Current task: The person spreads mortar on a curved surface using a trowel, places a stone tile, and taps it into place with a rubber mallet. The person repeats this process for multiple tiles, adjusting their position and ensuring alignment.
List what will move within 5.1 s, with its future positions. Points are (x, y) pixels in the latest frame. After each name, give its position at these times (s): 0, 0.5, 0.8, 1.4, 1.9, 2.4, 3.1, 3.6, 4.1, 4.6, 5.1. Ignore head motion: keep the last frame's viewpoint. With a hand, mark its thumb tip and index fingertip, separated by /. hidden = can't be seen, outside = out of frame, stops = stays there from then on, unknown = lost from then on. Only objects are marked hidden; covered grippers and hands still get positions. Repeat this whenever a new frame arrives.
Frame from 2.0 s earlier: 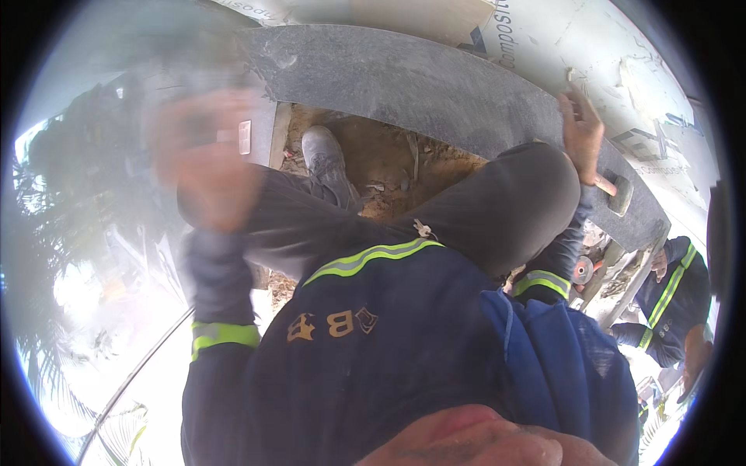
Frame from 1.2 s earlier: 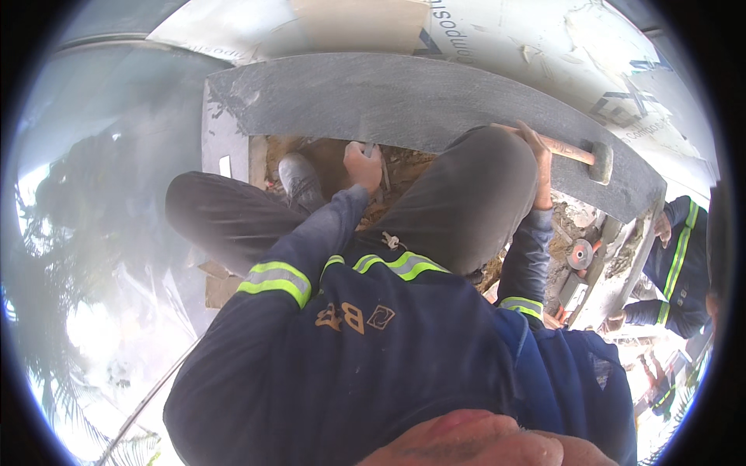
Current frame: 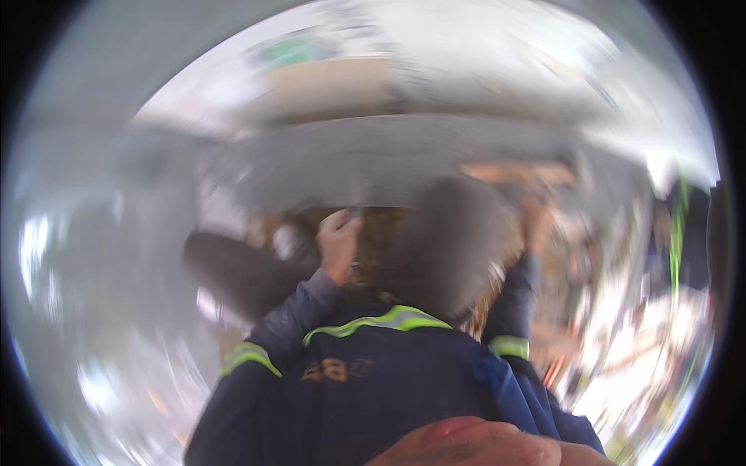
rubber mallet with wooden handle: (536, 174) (559, 178) (536, 126) (222, 182) (226, 184) (222, 182) (224, 173) (226, 173) (213, 162) (218, 163) (220, 161)
left hand: (352, 217)/(348, 213) (243, 203)/(227, 187) (253, 204)/(235, 186) (254, 206)/(233, 183) (253, 206)/(232, 185) (253, 205)/(232, 186) (252, 208)/(231, 185) (249, 195)/(224, 169) (245, 195)/(222, 164) unknown
right hand: (526, 188)/(534, 183) (554, 162)/(549, 170) (553, 137)/(544, 141) (311, 159)/(284, 146) (309, 165)/(287, 153) (305, 163)/(283, 150) (305, 163)/(288, 146) (304, 160)/(288, 144) (289, 152)/(276, 136) (291, 152)/(280, 137) (289, 148)/(286, 135)

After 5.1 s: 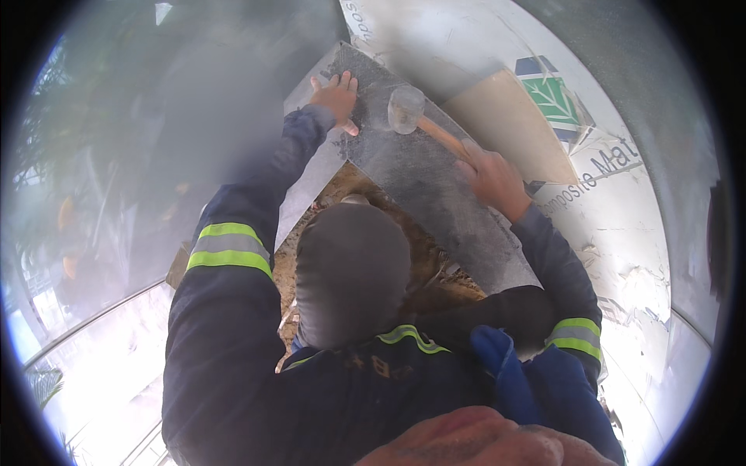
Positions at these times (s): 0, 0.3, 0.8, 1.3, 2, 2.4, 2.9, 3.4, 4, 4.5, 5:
rubber mallet with wooden handle: (427, 125) (459, 141) (468, 148) (477, 148) (482, 147) (500, 191) (477, 218) (412, 286) stops
narrow putty knife: hidden hidden hidden hidden hidden hidden hidden hidden (194, 323) (193, 321) (114, 280)
wide metal scraper: hidden hidden hidden hidden hidden hidden hidden hidden (207, 332) (195, 323) (108, 278)
right hand: (462, 164)/(466, 145) (489, 182)/(491, 167) (500, 193)/(503, 174) (503, 190)/(501, 178) (502, 192)/(504, 180) (514, 239)/(526, 225) (460, 48)/(473, 37) (486, 36)/(487, 33) (483, 81)/(490, 82) (486, 87)/(490, 80) (461, 76)/(469, 69)

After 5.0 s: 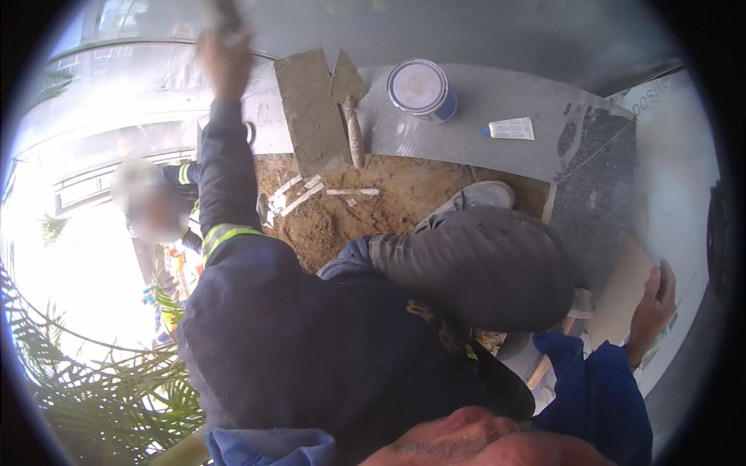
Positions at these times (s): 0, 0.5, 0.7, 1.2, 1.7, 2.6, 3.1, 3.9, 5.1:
open blue tin can: (280, 188) (280, 188) (280, 188) (280, 188) (301, 196) (202, 79) hidden (669, 343) (648, 347)
narrow putty knife: (227, 21) (654, 256) (663, 248) (617, 273) (622, 287) (635, 254) (603, 450) (597, 455) (626, 398)
wide metal scraper: (225, 14) (660, 246) (665, 238) (630, 246) (637, 262) (585, 233) stops
left hand: (246, 29)/(234, 15) (632, 306)/(635, 303) (636, 306)/(647, 312) (344, 110)/(348, 103) (277, 192)/(261, 198) (214, 84)/(187, 67) unknown
right hand: (659, 270)/(661, 263) (640, 316)/(631, 298) (626, 313)/(626, 287) (611, 287)/(615, 270) (612, 296)/(615, 282) (628, 286)/(633, 281) (578, 460)/(586, 451) outside (599, 421)/(602, 421)

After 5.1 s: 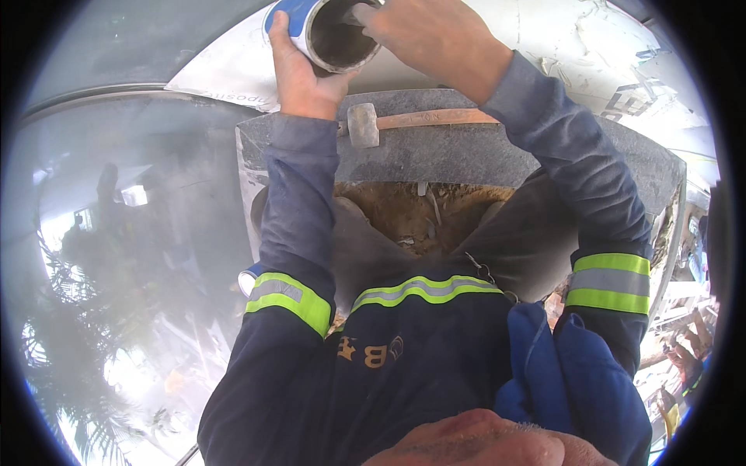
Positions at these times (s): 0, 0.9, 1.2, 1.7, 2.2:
open blue tin can: (326, 28) (307, 19) (322, 15) (306, 6) outside
narrow putty knife: (353, 16) outside (331, 21) (309, 42) (316, 15)
left hand: (369, 53)/outside (315, 22)/outside (249, 20)/outside (272, 32)/(232, 21) (228, 41)/(246, 2)
right hand: (384, 30)/(387, 21) (396, 40)/(365, 1) (373, 59)/(344, 23) (336, 77)/(327, 57) (348, 64)/(334, 18)

